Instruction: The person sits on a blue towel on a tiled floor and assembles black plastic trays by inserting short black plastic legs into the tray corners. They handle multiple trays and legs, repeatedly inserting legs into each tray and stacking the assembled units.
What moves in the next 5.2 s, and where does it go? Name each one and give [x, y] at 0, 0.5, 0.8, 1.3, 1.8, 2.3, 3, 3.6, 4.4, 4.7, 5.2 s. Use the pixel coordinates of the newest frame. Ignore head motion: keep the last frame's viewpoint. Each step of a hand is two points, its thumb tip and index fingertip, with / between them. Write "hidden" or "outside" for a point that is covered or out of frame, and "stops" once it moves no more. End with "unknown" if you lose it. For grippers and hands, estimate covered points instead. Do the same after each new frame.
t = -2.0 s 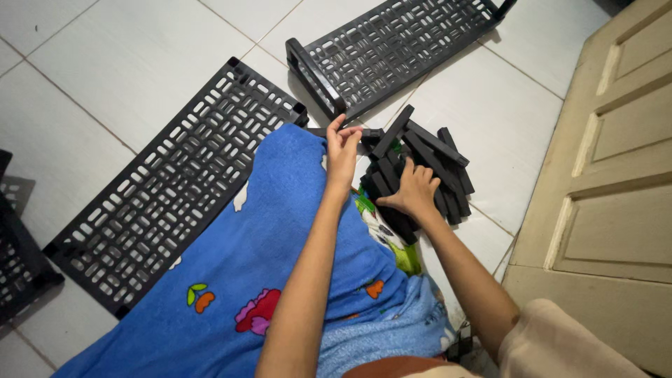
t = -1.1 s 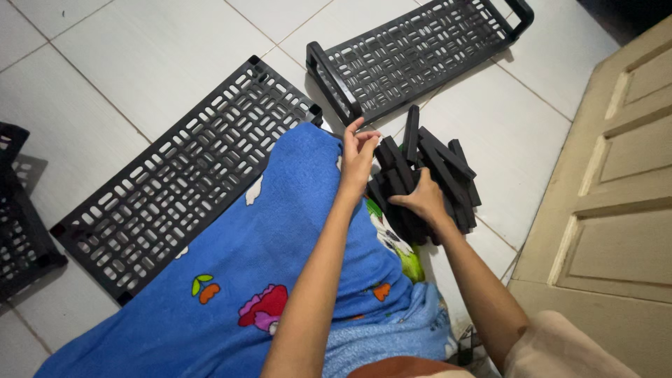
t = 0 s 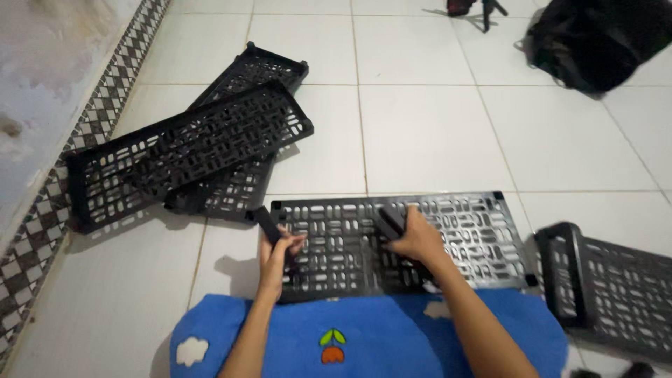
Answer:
black perforated plastic tray: [399, 244] [393, 242] [410, 224] [409, 226] [409, 226] [409, 226] [409, 226] [409, 226] [412, 231] stops
short black plastic leg: [274, 236] [260, 226] [245, 238] [256, 238] [271, 237] [281, 236] [296, 242] [282, 242] [294, 266] [287, 259] [287, 259]
short black plastic leg: [399, 239] [393, 222] [393, 222] [393, 222] [393, 222] [393, 222] [393, 222] [393, 222] [386, 217] [336, 236] [338, 228]
short black plastic leg: [418, 233] [427, 216] stops
short black plastic leg: [407, 233] [404, 211] stops
left hand: [287, 237]/[286, 228] [249, 211]/[252, 213] [224, 220]/[230, 234] [250, 217]/[250, 235] [282, 222]/[282, 238] [294, 221]/[291, 238] [305, 230]/[302, 245] [295, 227]/[293, 245] [296, 265]/[303, 273] [331, 238]/[327, 224] [329, 239]/[332, 224]
right hand: [387, 246]/[407, 214] [344, 309]/[323, 241] [358, 277]/[345, 232] [348, 276]/[345, 232] [349, 275]/[345, 232] [348, 276]/[347, 232] [348, 276]/[348, 232] [348, 276]/[348, 233] [399, 228]/[404, 216] [355, 251]/[357, 234] [351, 262]/[353, 246]

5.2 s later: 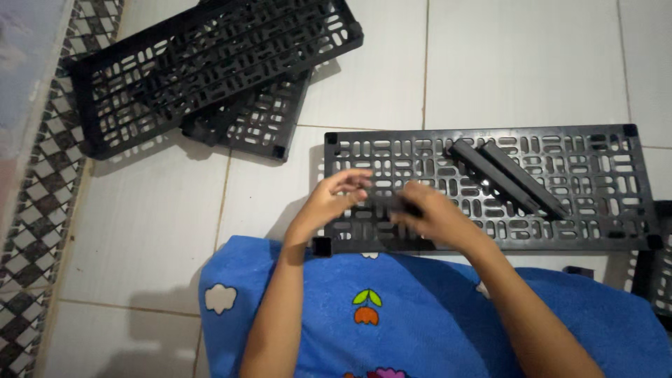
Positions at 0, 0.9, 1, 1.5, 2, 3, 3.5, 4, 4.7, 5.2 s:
black perforated plastic tray: [485, 190] [485, 190] [485, 190] [485, 190] [485, 190] [485, 190] [448, 174] [523, 204] stops
short black plastic leg: [386, 201] [282, 141] [282, 139] [299, 112] [300, 113] [301, 116] [273, 78] [300, 83] stops
short black plastic leg: [524, 180] [524, 180] [524, 180] [524, 180] [524, 180] [524, 180] [462, 154] [471, 162] outside [657, 214]
left hand: [366, 196]/[369, 173] [276, 141]/[266, 130] [277, 138]/[267, 127] [318, 93]/[312, 110] [315, 95]/[312, 116] [317, 103]/[312, 111] [297, 87]/[268, 58] [423, 148]/[414, 164] [464, 206]/[454, 154] [468, 210]/[461, 165]
right hand: [391, 223]/[395, 202] [373, 237]/[380, 177] [373, 238]/[379, 176] [370, 241]/[377, 177] [368, 240]/[376, 176] [365, 240]/[373, 175] [450, 189]/[472, 140] [445, 188]/[478, 161] outside outside

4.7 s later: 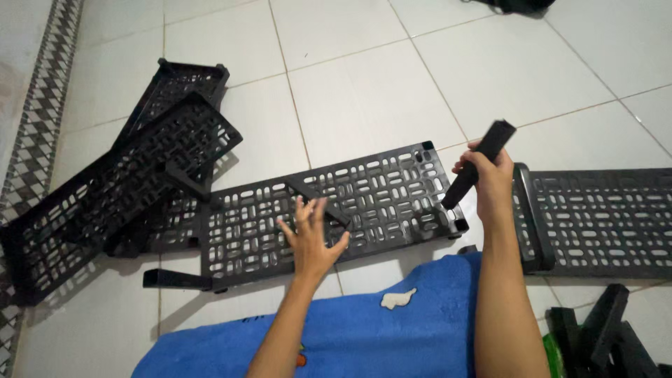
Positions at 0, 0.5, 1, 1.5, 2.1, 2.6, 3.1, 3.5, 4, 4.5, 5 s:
short black plastic leg: [478, 165] [474, 197] [480, 202] [486, 200] [489, 197] [462, 183] [470, 196] [476, 196] [472, 201] [471, 199] [481, 203]
left hand: [349, 234]/[322, 197] [358, 237]/[337, 204] [358, 234]/[337, 203] [363, 231]/[339, 197] [363, 230]/[338, 198] [363, 229]/[337, 196] [363, 230]/[338, 198] [364, 230]/[338, 199] [364, 230]/[338, 199] [364, 231]/[337, 202] [333, 221]/[334, 212]
right hand: [468, 153]/[471, 147] [503, 160]/[497, 172] [528, 164]/[510, 177] [528, 165]/[521, 180] [516, 164]/[514, 182] [444, 175]/[452, 187] [455, 181]/[463, 195] [465, 179]/[472, 191] [460, 186]/[468, 197] [460, 183]/[467, 194] [483, 184]/[483, 194]

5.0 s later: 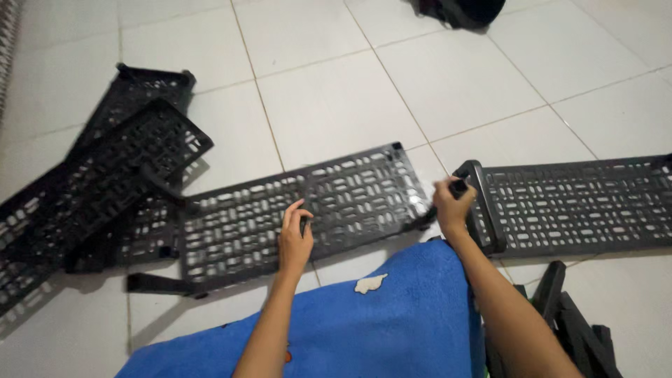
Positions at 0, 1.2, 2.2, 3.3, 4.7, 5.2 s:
black perforated plastic tray: [307, 218] [264, 194] [245, 179] stops
short black plastic leg: [445, 201] [274, 293] [170, 284] stops
short black plastic leg: [304, 210] [348, 197] [338, 221] [301, 252] [297, 254] [301, 249]
left hand: [309, 225]/[309, 217] [302, 218]/[304, 204] [195, 262]/[183, 275] [289, 246]/[282, 225] stops
right hand: [446, 184]/[447, 193] [387, 173]/[365, 175] [347, 190]/[348, 191] [291, 245]/[300, 251] [283, 249]/[292, 258] [286, 247]/[295, 254]

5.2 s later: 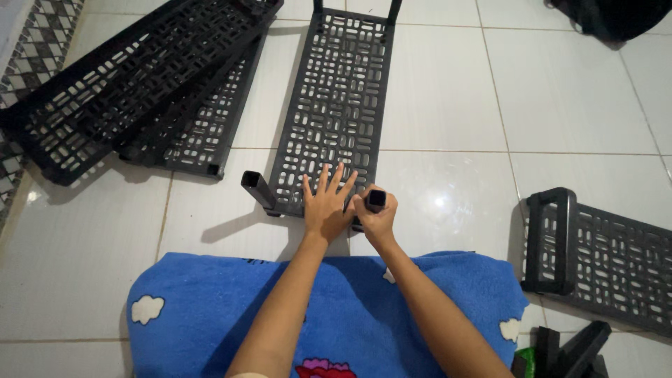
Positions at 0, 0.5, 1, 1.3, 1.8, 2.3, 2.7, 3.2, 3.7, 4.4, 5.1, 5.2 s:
black perforated plastic tray: [338, 110] [338, 110] [338, 110] [338, 110] [393, 128] [419, 143] [400, 164] [400, 192] [401, 191] [385, 176] [376, 161] [376, 160]
short black plastic leg: [394, 11] [394, 11] [394, 11] [394, 11] [394, 11] [394, 11] [394, 11] [394, 11] [394, 11] [394, 11] [565, 228] [565, 226]
short black plastic leg: [373, 204] [374, 206] [374, 204] [377, 209] [335, 214] [316, 217] [262, 197] [241, 198] [248, 201] [230, 161] [221, 152] [221, 152]
left hand: [355, 198]/[356, 172] [355, 197]/[355, 171] [356, 198]/[357, 170] [363, 210]/[361, 176] [330, 209]/[354, 189] [347, 223]/[327, 213] [281, 180]/[277, 196] [261, 185]/[256, 198] [266, 188]/[259, 206] [244, 151]/[225, 152] [445, 228]/[482, 216] [442, 228]/[480, 213]
right hand: [356, 196]/[363, 206] [356, 197]/[363, 209] [357, 197]/[364, 208] [357, 212]/[364, 214] [331, 239]/[324, 204] [358, 186]/[360, 185] [385, 183]/[384, 184] [351, 230]/[359, 222] [341, 235]/[356, 222] [620, 217]/[625, 224] [534, 184]/[541, 202] [531, 184]/[543, 202]

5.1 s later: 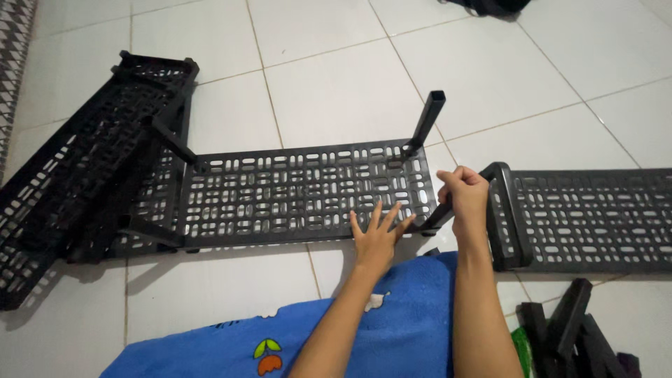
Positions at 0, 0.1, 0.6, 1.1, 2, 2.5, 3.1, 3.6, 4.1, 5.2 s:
black perforated plastic tray: [307, 195] [307, 194] [304, 204] [307, 209] [301, 226] stops
black perforated plastic tray: [79, 184] [79, 184] [79, 184] [79, 184] [79, 184] [84, 174] [31, 142] outside [233, 120] [317, 152]
short black plastic leg: [150, 231] [150, 231] [150, 231] [150, 231] [150, 231] [150, 231] [150, 231] [150, 231] [150, 231] [159, 272]
left hand: [390, 236]/[415, 215] [387, 237]/[413, 213] [398, 250]/[409, 232] [123, 241]/[97, 234] [131, 261]/[137, 255] [90, 255]/[64, 235] [23, 225]/[0, 207] [70, 151]/[9, 130] [284, 169]/[212, 171] [126, 241]/[174, 230]
right hand: [441, 174]/[451, 188] [438, 174]/[451, 188] [439, 179]/[454, 191] [454, 170]/[455, 192] [301, 241]/[300, 223] [280, 286]/[257, 241] [276, 278]/[262, 230] [259, 269]/[255, 239] [342, 196]/[288, 203] [341, 195]/[321, 166]

